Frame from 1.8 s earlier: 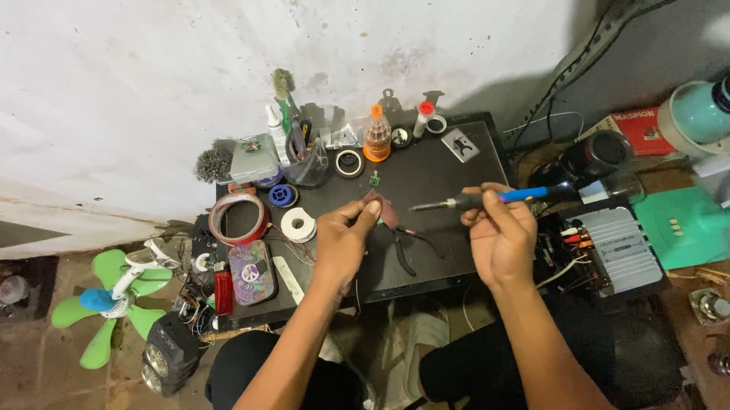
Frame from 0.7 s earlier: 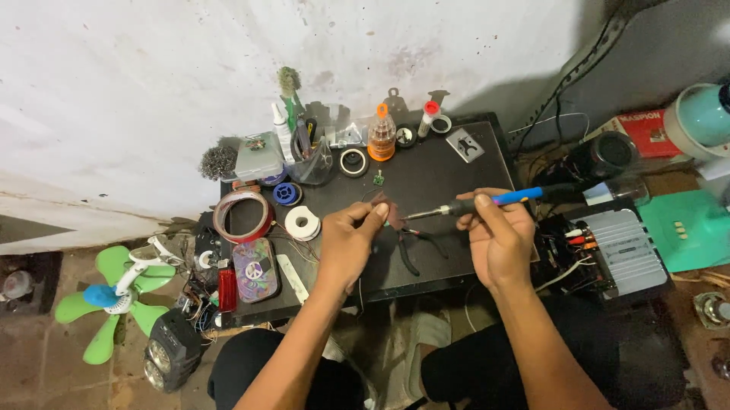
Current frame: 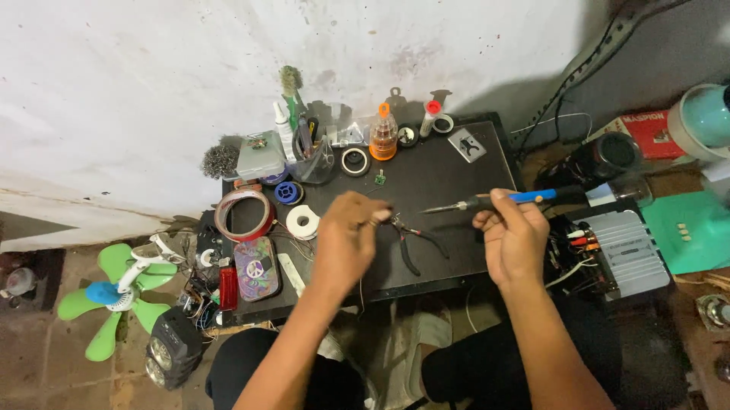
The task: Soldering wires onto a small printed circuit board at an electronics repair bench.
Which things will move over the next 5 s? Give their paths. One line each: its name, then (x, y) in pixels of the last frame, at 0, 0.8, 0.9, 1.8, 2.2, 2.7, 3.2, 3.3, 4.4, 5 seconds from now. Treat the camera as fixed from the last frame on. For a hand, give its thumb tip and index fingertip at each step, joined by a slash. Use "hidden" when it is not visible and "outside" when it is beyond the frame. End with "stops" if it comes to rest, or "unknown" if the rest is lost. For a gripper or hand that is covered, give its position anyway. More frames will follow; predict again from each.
blue-handled soldering iron: (490, 202) (498, 201) (499, 201) (475, 209) (457, 224) (447, 228) (443, 230) stops
left hand: (388, 213)/(390, 210) (370, 198)/(363, 190) (369, 201)/(361, 192) (377, 203)/(377, 205) stops
right hand: (494, 193)/(494, 194) (502, 194)/(501, 197) (504, 193)/(503, 196) (474, 204)/(476, 203) (452, 222)/(451, 218) (439, 228)/(438, 217) stops

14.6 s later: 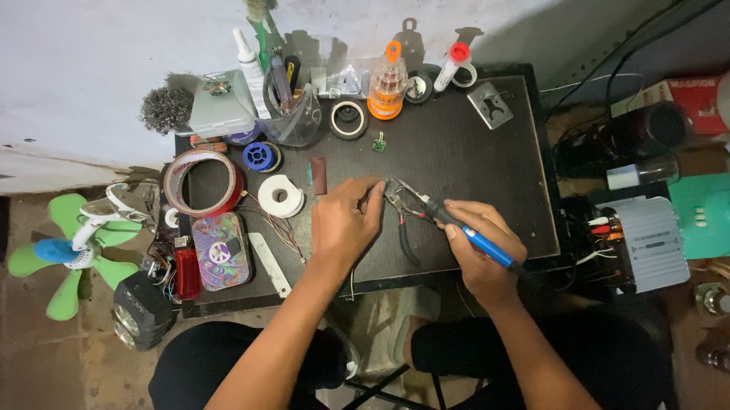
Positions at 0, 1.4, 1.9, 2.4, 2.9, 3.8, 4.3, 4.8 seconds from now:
blue-handled soldering iron: (454, 223) (509, 159) (489, 180) (485, 185) (483, 172) (475, 149) (468, 147) (465, 147)
left hand: (381, 185)/(380, 183) (362, 177)/(361, 177) (341, 185)/(349, 173) (356, 207)/(342, 197) (362, 174)/(360, 174) (372, 168)/(376, 168) stops
right hand: (446, 223)/(448, 208) (507, 163)/(505, 146) (493, 179)/(486, 168) (491, 183)/(480, 173) (490, 162)/(476, 164) (479, 133)/(468, 146) (469, 128)/(464, 141) (467, 129)/(463, 142)

